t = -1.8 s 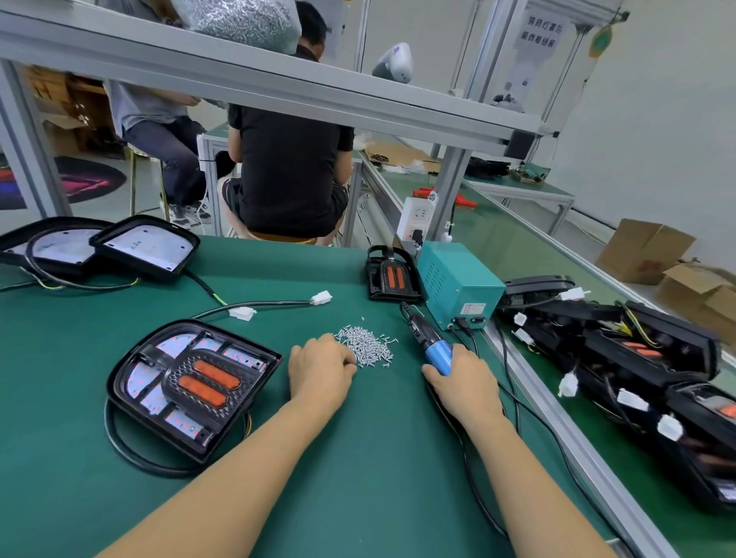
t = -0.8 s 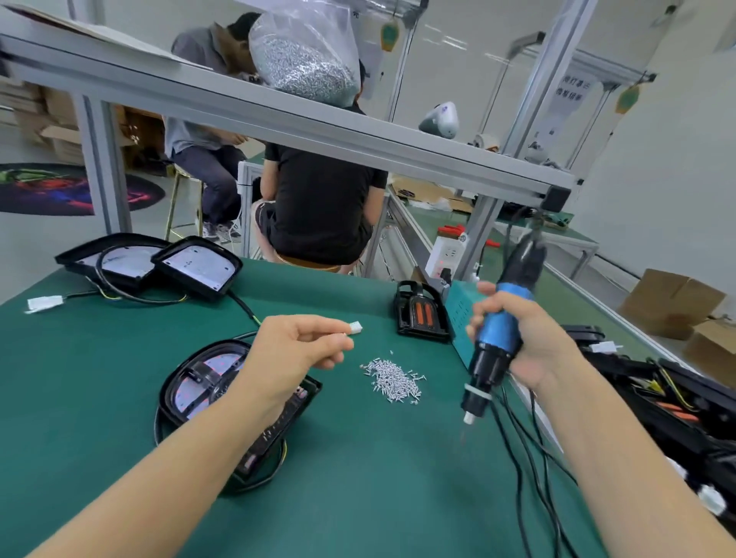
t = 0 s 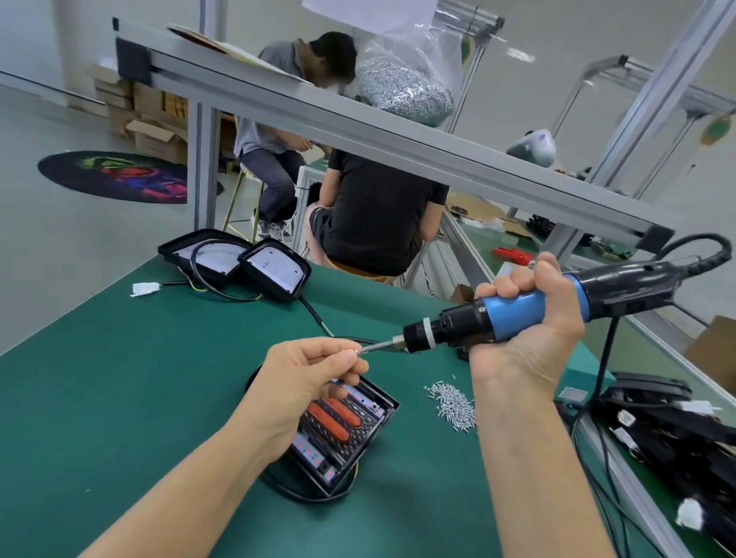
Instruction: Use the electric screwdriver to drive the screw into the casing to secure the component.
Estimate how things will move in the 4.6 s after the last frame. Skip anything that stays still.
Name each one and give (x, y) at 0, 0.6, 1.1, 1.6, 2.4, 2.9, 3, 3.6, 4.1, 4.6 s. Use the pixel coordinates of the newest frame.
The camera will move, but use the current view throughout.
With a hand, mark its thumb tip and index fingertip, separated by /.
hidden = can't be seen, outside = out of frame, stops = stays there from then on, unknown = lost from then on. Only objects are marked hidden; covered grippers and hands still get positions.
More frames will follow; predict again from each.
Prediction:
blue and black electric screwdriver: (523, 311) (522, 314) (525, 317) (517, 319) (492, 332) (497, 342) (493, 340) (473, 338) (515, 358) (520, 370)
black lamp casing with orange strips and cable: (325, 420) (325, 420) (325, 420) (325, 420) (325, 420) (325, 420) (325, 420) (337, 416) (345, 423) (348, 425)
small silver screw: (358, 350) (363, 354) (367, 356) (359, 352) (346, 345) (352, 358) (350, 360) (344, 366) (379, 376) (388, 398)
left hand: (354, 359)/(365, 355) (361, 361)/(368, 362) (365, 365)/(371, 362) (356, 361)/(363, 358) (338, 348)/(347, 344) (268, 352)/(260, 333) (271, 360)/(257, 361) (297, 346)/(273, 363) (328, 389)/(305, 387) (323, 402)/(320, 355)
right hand: (522, 263)/(537, 259) (521, 266)/(536, 260) (526, 270)/(540, 260) (509, 279)/(528, 261) (481, 295)/(514, 278) (487, 307)/(517, 290) (483, 306)/(513, 290) (459, 307)/(490, 286) (500, 321)/(535, 301) (506, 341)/(534, 310)

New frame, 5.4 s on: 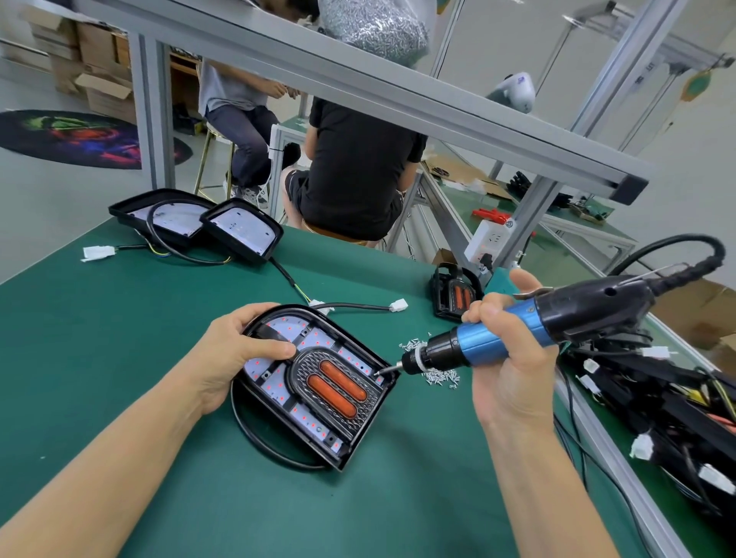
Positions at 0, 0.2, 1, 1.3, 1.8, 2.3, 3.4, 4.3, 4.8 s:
blue and black electric screwdriver: (492, 336) (484, 333) (466, 321) (463, 321) (467, 319) (470, 322) (548, 416) (531, 430) (529, 430)
left hand: (291, 359)/(293, 315) (295, 357)/(296, 312) (293, 354)/(290, 315) (293, 355)/(290, 317) (293, 354)/(292, 316) (293, 353)/(293, 316) (316, 328)/(320, 300) (419, 349)/(429, 359) (422, 353)/(428, 361)
right hand: (477, 310)/(505, 272) (465, 310)/(493, 271) (431, 303)/(455, 298) (426, 308)/(454, 303) (438, 293)/(466, 277) (440, 297)/(475, 277) (547, 385)/(566, 390) (527, 398)/(547, 399) (525, 399)/(547, 400)

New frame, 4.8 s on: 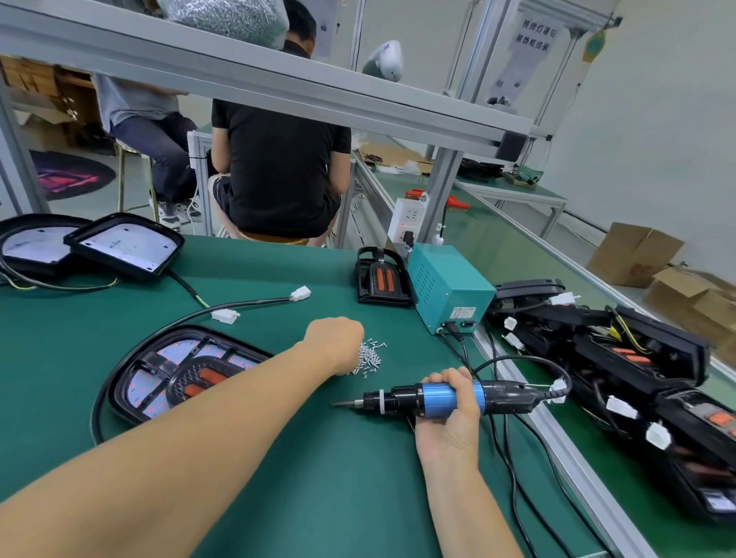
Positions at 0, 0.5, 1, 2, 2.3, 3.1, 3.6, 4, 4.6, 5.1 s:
blue and black electric screwdriver: (444, 399) (448, 399) (446, 315) (312, 273) (291, 277) (238, 279) (297, 285) (428, 350) (431, 395) (433, 397)
black lamp casing with orange strips and cable: (190, 375) (190, 375) (190, 375) (190, 375) (190, 375) (181, 398) (177, 393) stops
small silver screw: hidden hidden (268, 310) (165, 307) (168, 328) hidden hidden hidden hidden hidden
left hand: (337, 343)/(341, 350) (342, 316)/(347, 312) (262, 317)/(272, 309) (160, 316)/(163, 310) (151, 330)/(153, 335) (165, 330)/(178, 338) (167, 335)/(174, 342) (235, 316)/(241, 318) (315, 342)/(326, 351) (303, 339)/(316, 343)
right hand: (437, 369)/(457, 366) (442, 368)/(461, 365) (448, 279)/(468, 271) (299, 235)/(322, 229) (276, 246)/(297, 233) (224, 253)/(228, 250) (285, 249)/(308, 238) (432, 314)/(436, 324) (426, 364)/(435, 366) (427, 368)/(437, 369)

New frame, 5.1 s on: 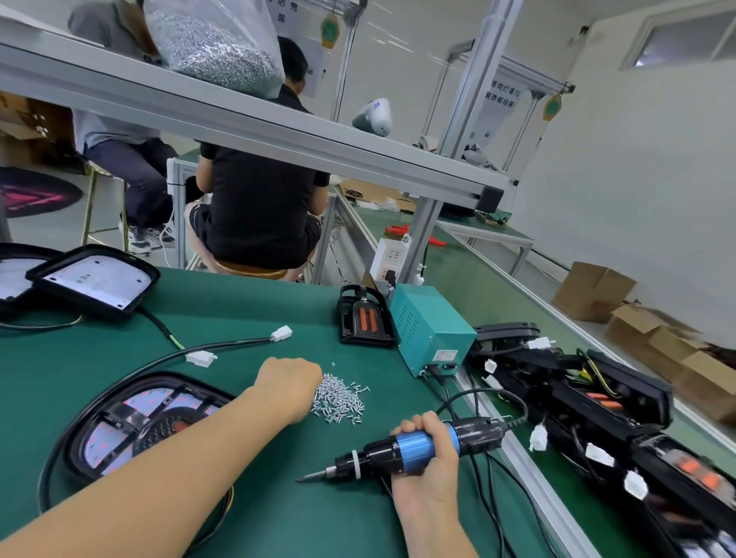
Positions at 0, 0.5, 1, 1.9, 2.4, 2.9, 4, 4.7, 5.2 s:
blue and black electric screwdriver: (420, 449) (441, 417) (401, 380) (335, 375) (315, 417) (306, 426) (428, 406) (409, 396) (406, 394)
black lamp casing with orange strips and cable: (155, 428) (155, 428) (155, 428) (155, 428) (162, 456) (167, 460) (156, 437) stops
small silver screw: hidden hidden (214, 414) (145, 437) (154, 512) (154, 529) hidden hidden hidden
left hand: (285, 384)/(299, 391) (275, 380)/(275, 375) (204, 429)/(217, 411) (137, 448)/(158, 437) (156, 473)/(156, 486) (156, 474)/(159, 483) (310, 382)/(312, 385) (283, 416)/(296, 406) (286, 414)/(295, 410)
right hand: (414, 418)/(423, 418) (438, 386)/(452, 381) (401, 338)/(416, 333) (329, 330)/(351, 322) (302, 379)/(328, 356) (288, 389)/(316, 375) (421, 368)/(443, 366) (405, 363)/(423, 362) unknown

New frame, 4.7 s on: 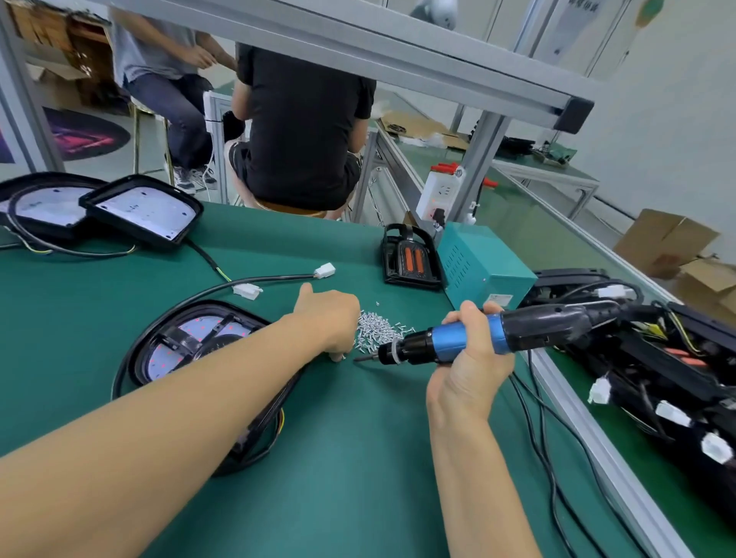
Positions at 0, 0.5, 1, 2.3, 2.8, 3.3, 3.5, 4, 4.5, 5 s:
blue and black electric screwdriver: (462, 338) (460, 336) (457, 333) hidden (176, 287) (91, 300) (77, 304) (66, 306) (150, 270) (481, 303)
black lamp casing with orange strips and cable: (209, 354) (209, 354) (209, 354) (209, 354) (227, 376) (213, 383) (212, 385) (213, 384) (226, 374) (229, 372)
small silver screw: hidden hidden hidden (345, 318) (135, 378) (98, 395) hidden hidden hidden hidden
left hand: (329, 351)/(340, 342) (331, 349)/(341, 345) (329, 344)/(339, 346) (343, 309)/(338, 311) (145, 334)/(129, 333) (148, 333)/(133, 362) (149, 336)/(134, 363) (148, 336)/(137, 357) (147, 338)/(133, 350) (145, 341)/(135, 347)

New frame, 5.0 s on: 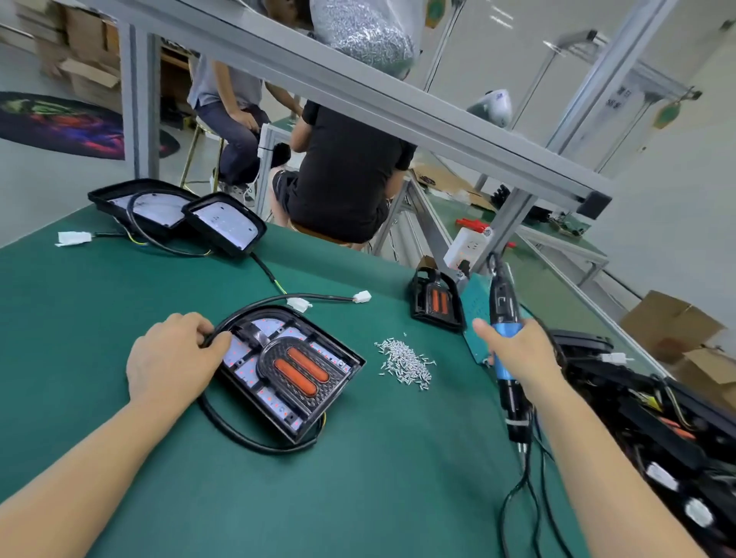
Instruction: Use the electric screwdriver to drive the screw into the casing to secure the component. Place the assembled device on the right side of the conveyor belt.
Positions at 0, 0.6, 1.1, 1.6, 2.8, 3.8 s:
blue and black electric screwdriver: (507, 345) (489, 409) (486, 401) stops
black lamp casing with orange strips and cable: (287, 368) (289, 367) (289, 368) (288, 367) (290, 359) (561, 337)
left hand: (223, 331)/(212, 335) (224, 330)/(214, 337) (224, 327)/(215, 330) (225, 329)/(218, 330) (235, 319)/(235, 325) (488, 333)/(508, 312)
right hand: (472, 320)/(496, 334) (457, 369)/(488, 384) (405, 316)/(423, 313) (332, 309)/(321, 287) (317, 333)/(309, 321) (569, 352)/(590, 333)

